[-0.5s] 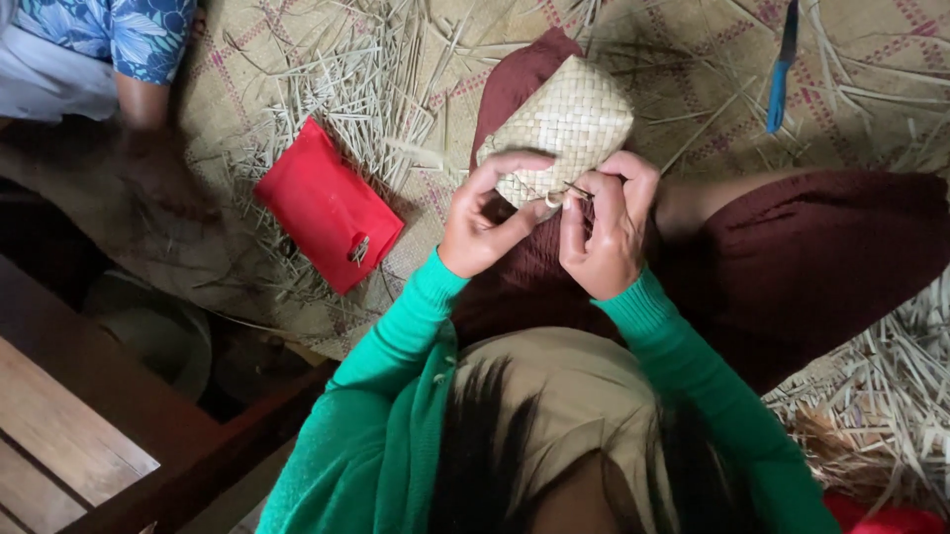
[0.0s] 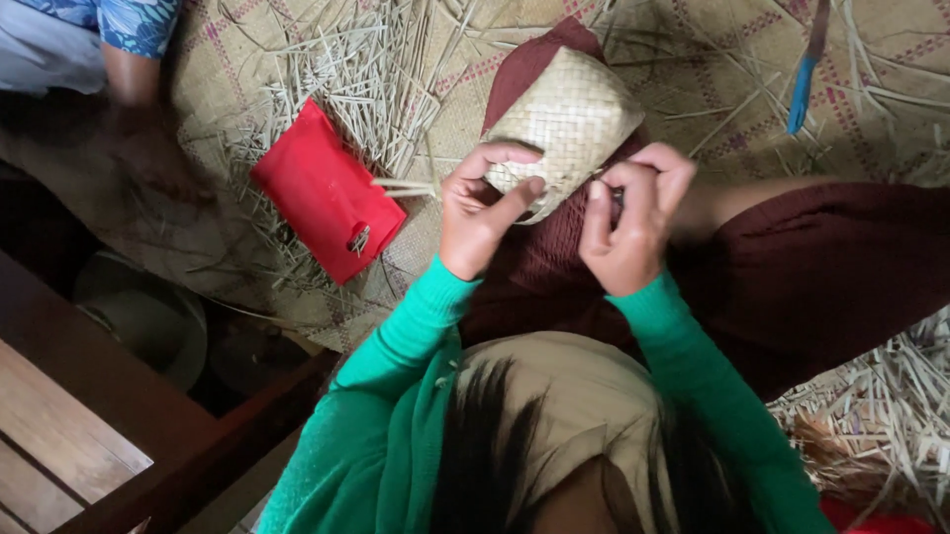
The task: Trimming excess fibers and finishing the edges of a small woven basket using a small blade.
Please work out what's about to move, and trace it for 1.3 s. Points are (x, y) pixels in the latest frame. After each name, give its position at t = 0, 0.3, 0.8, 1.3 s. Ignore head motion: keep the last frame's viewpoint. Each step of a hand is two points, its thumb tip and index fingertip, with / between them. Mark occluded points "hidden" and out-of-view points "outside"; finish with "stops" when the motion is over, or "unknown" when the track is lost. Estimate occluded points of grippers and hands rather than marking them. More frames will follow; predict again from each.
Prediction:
right hand: (596, 179)/(606, 183) (571, 192)/(577, 188) (568, 191)/(575, 192) (599, 211)/(567, 200)

